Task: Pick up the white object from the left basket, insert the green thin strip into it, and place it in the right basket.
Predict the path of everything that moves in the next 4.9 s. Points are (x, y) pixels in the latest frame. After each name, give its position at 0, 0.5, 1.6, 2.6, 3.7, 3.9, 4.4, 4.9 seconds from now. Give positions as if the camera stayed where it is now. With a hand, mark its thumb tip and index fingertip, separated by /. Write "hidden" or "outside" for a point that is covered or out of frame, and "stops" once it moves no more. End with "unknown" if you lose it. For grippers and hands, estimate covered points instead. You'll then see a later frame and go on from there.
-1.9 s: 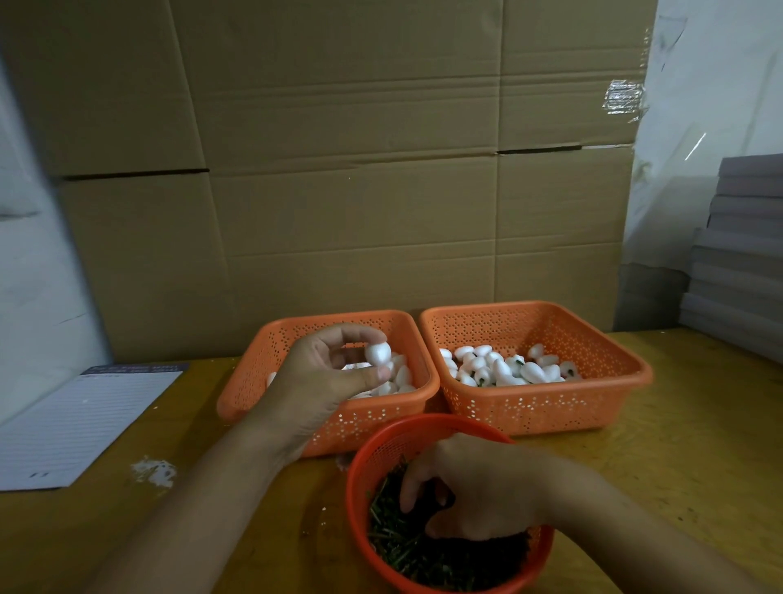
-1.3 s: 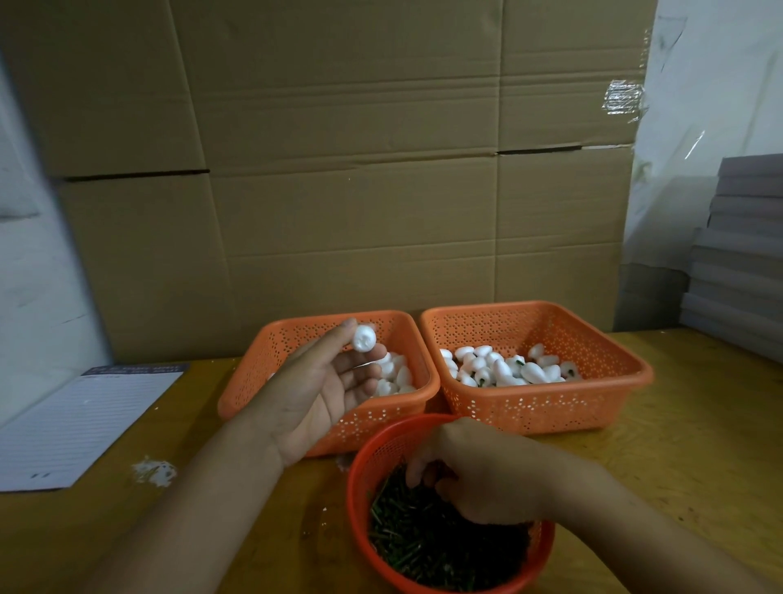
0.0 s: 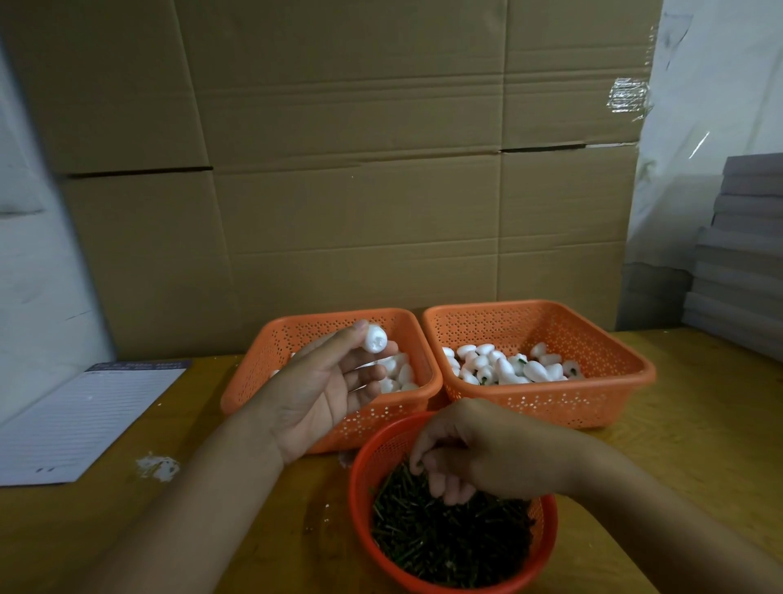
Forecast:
white foam bud: (374, 339) (383, 345) (405, 358) (418, 352) (415, 350) (422, 340) (417, 350) (411, 346)
left hand: (372, 320)/(386, 336) (381, 333)/(391, 342) (400, 368)/(401, 343) (411, 358)/(406, 332) (409, 357)/(422, 340) (410, 355)/(411, 330) (420, 367)/(414, 336) (410, 362)/(414, 337)
right hand: (427, 450)/(411, 469) (441, 358)/(431, 358) (440, 351)/(430, 360) (413, 384)/(412, 397) (414, 375)/(411, 401) (416, 371)/(417, 383) (405, 376)/(415, 393) (415, 370)/(409, 389)

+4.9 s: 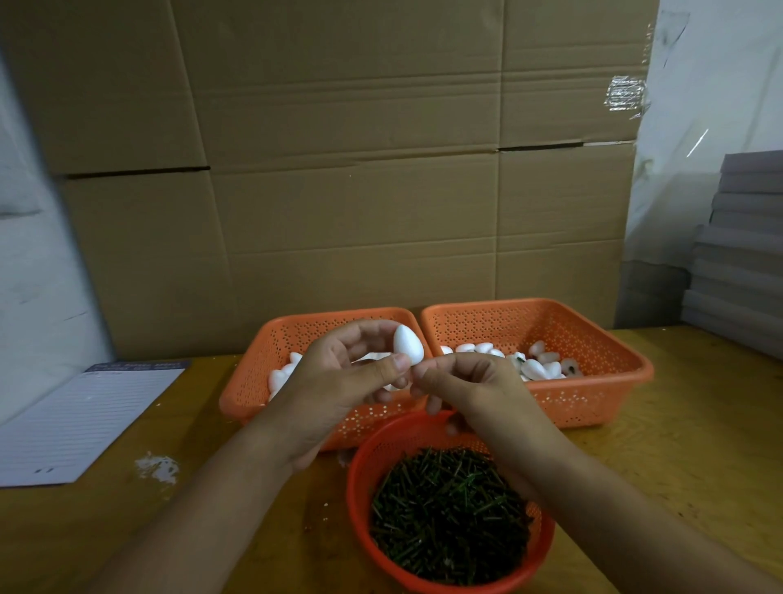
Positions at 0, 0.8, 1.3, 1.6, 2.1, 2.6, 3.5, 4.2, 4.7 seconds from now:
white foam bud: (409, 345) (405, 348) (457, 313) (463, 310) hidden hidden hidden hidden hidden
left hand: (408, 361)/(412, 336) (401, 348)/(406, 327) (341, 333)/(360, 324) (345, 338)/(362, 326) (294, 350)/(306, 340) (327, 359)/(341, 331) (378, 346)/(376, 308) (381, 330)/(396, 339) (391, 342)/(393, 337)
right hand: (413, 369)/(407, 387) (420, 364)/(413, 385) (459, 337)/(446, 347) (463, 335)/(452, 341) (495, 339)/(477, 334) (424, 526)/(394, 481) (428, 516)/(398, 472) (421, 463)/(407, 474) (425, 453)/(402, 463)

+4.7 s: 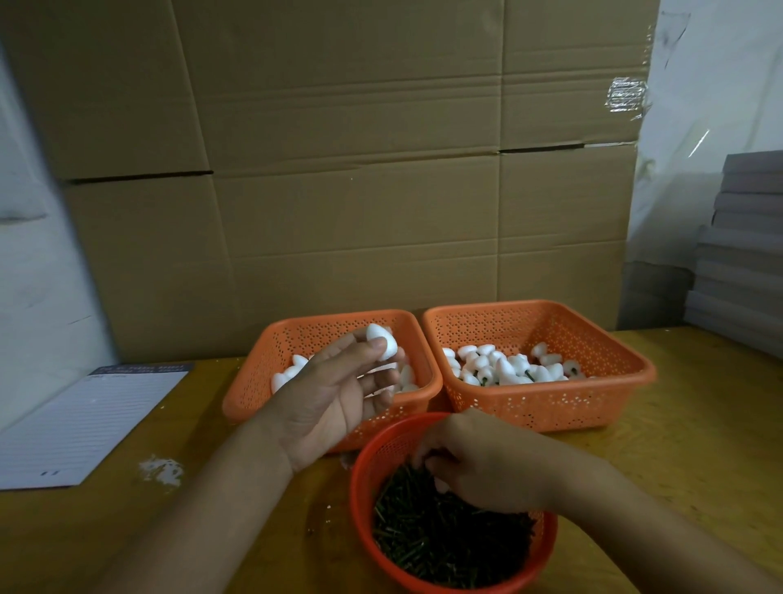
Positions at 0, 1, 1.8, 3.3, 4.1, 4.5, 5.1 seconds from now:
white foam bud: (382, 342) (373, 340) (385, 348) (405, 365) (426, 346) (416, 357) (410, 351)
left hand: (393, 345)/(394, 340) (364, 315)/(395, 340) (389, 357)/(389, 332) (410, 371)/(416, 348) (410, 366)/(407, 336) (412, 368)/(412, 347) (402, 359)/(415, 342)
right hand: (427, 455)/(404, 465) (432, 450)/(405, 458) (438, 366)/(431, 354) (424, 372)/(421, 381) (418, 375)/(420, 388) (410, 383)/(411, 401) (410, 378)/(401, 393)

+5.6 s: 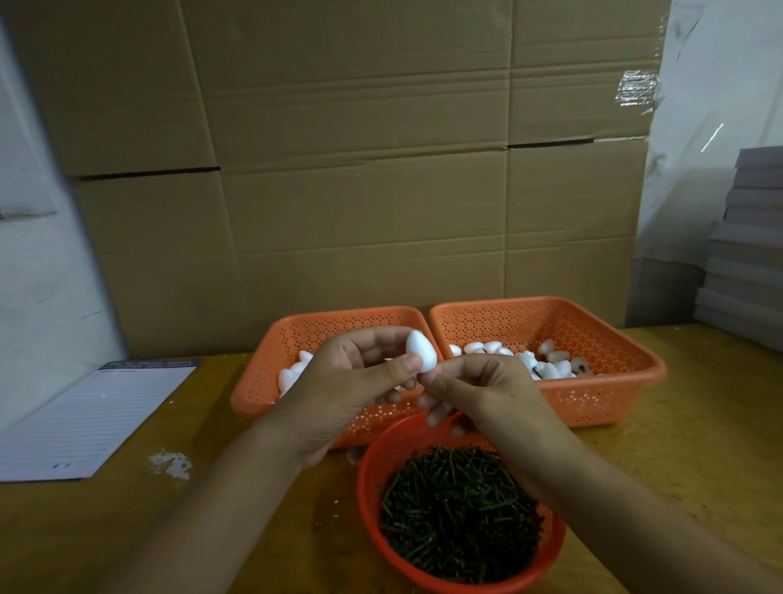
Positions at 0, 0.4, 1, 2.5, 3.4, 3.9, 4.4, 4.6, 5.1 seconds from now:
left hand: (418, 360)/(429, 340) (415, 354)/(421, 338) (435, 360)/(424, 340) (421, 351)/(440, 336) (318, 354)/(327, 348) (347, 388)/(355, 371) (350, 399)/(369, 394) (340, 395)/(351, 396) (359, 384)/(365, 383)
right hand: (422, 373)/(418, 390) (422, 371)/(410, 389) (421, 373)/(411, 392) (425, 363)/(418, 388) (510, 346)/(513, 362) (441, 537)/(409, 501) (438, 530)/(412, 506) (436, 526)/(414, 504) (437, 510)/(416, 501)

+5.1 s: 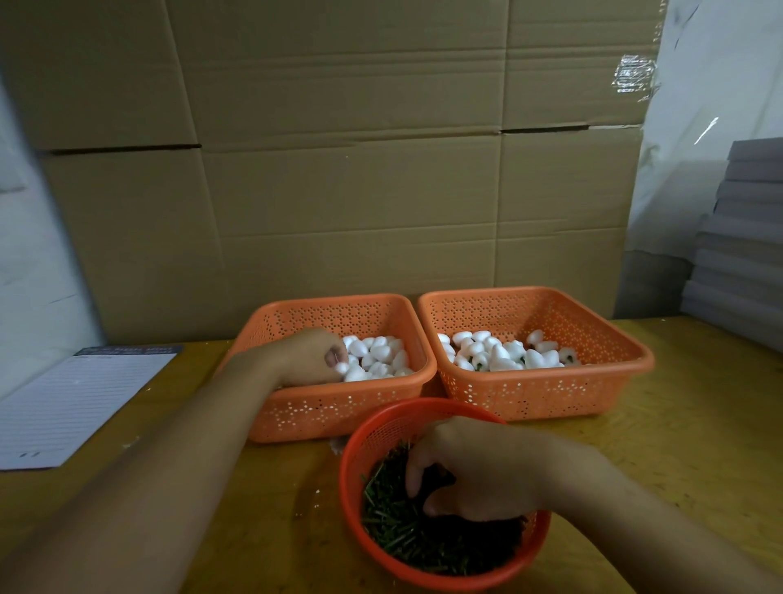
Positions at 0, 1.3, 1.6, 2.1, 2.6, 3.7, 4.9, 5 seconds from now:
white foam bud: hidden (364, 322) (366, 322) (368, 312) (357, 313) (390, 327) (409, 342) (410, 342)
left hand: (345, 373)/(350, 372) (371, 325)/(373, 319) (374, 336)/(368, 314) (368, 309)/(387, 313) (355, 306)/(378, 315) (382, 329)/(397, 317) (405, 347)/(411, 331) (405, 347)/(408, 332)
right hand: (420, 501)/(399, 492) (425, 480)/(399, 469) (427, 480)/(404, 472) (429, 479)/(399, 467) (432, 475)/(405, 481) (448, 334)/(435, 334) (436, 333)/(430, 349) (436, 333)/(429, 349)

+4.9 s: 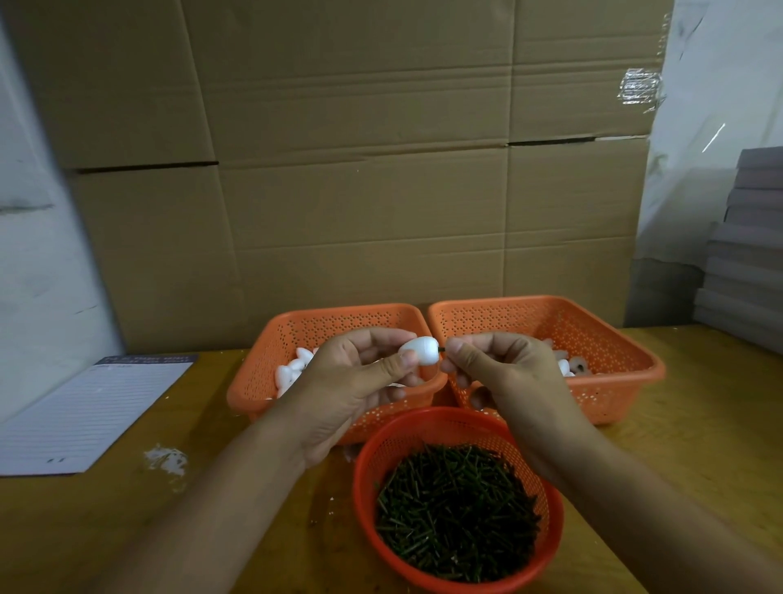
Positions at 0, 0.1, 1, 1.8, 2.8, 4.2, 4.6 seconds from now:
left hand: (417, 357)/(422, 341) (418, 356)/(420, 342) (418, 353)/(414, 329) (418, 357)/(430, 341) (424, 355)/(421, 329) (421, 354)/(432, 335) (417, 347)/(425, 325)
right hand: (447, 343)/(442, 358) (447, 343)/(440, 359) (417, 372)/(413, 384) (420, 375)/(413, 393) (415, 373)/(412, 389) (416, 378)/(410, 399) (419, 370)/(414, 389)

